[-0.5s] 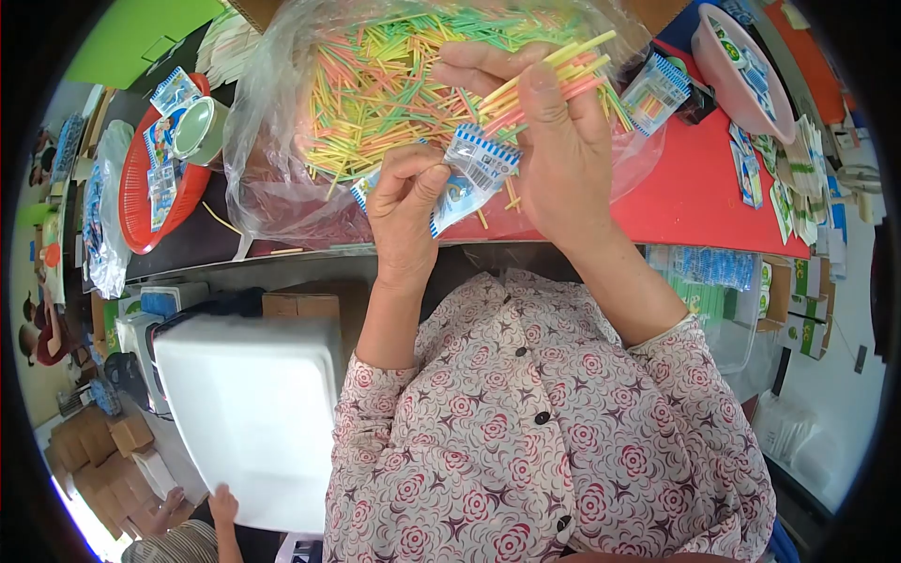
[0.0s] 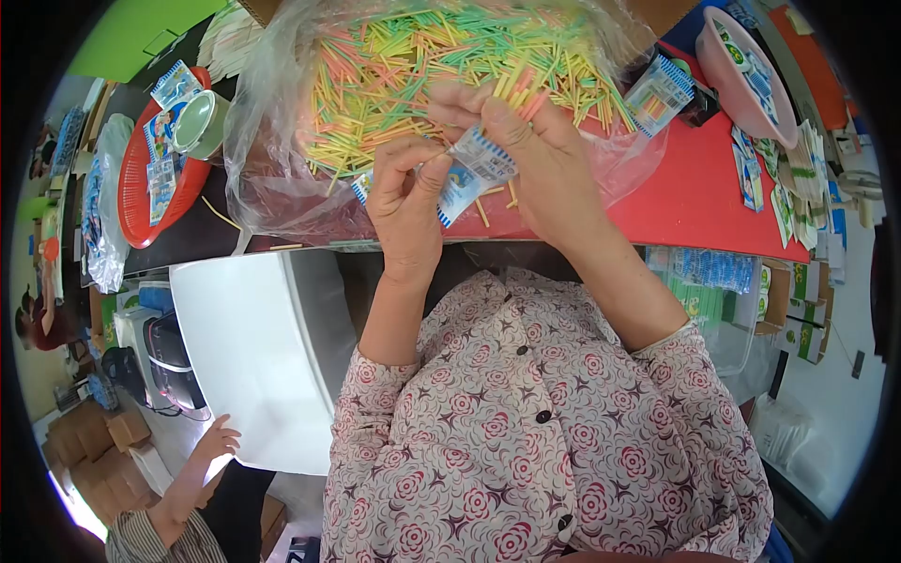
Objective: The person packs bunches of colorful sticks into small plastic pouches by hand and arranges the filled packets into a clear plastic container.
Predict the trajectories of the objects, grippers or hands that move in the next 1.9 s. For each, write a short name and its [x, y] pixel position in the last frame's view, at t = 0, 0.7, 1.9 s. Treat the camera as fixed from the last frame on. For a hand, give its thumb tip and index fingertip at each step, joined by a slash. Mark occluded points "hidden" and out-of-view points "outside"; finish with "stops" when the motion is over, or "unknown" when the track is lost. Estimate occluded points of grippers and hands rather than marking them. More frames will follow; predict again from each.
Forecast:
bunch of colorful sticks: [515, 99] [502, 97] [654, 117]
small clear and blue plastic pouch: [472, 172] [464, 160] [657, 104]
left hand: [446, 163]/[441, 157] [435, 144]/[438, 142] [431, 164]/[425, 140]
right hand: [504, 96]/[463, 94] [486, 104]/[456, 91] [662, 109]/[665, 93]

